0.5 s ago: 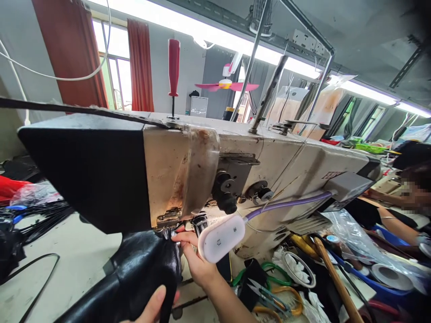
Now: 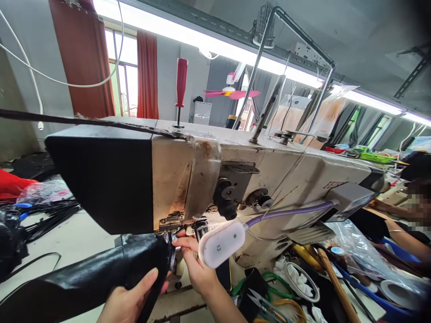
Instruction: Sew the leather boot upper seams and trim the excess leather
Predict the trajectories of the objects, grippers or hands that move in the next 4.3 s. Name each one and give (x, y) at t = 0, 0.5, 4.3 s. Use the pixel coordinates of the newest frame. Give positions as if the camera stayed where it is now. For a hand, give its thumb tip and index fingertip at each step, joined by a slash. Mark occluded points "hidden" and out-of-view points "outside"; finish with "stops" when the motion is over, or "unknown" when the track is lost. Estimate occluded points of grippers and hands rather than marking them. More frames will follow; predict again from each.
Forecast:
black leather boot upper: (108, 274) (104, 278) outside

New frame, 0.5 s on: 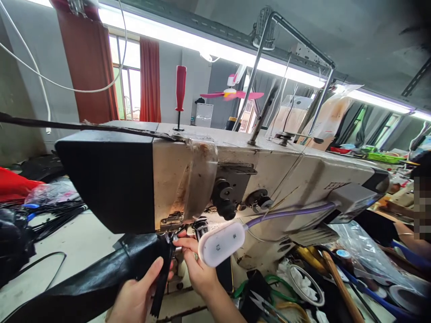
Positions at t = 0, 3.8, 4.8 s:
black leather boot upper: (108, 276) outside hidden
left hand: (166, 258)/(168, 268) outside unknown

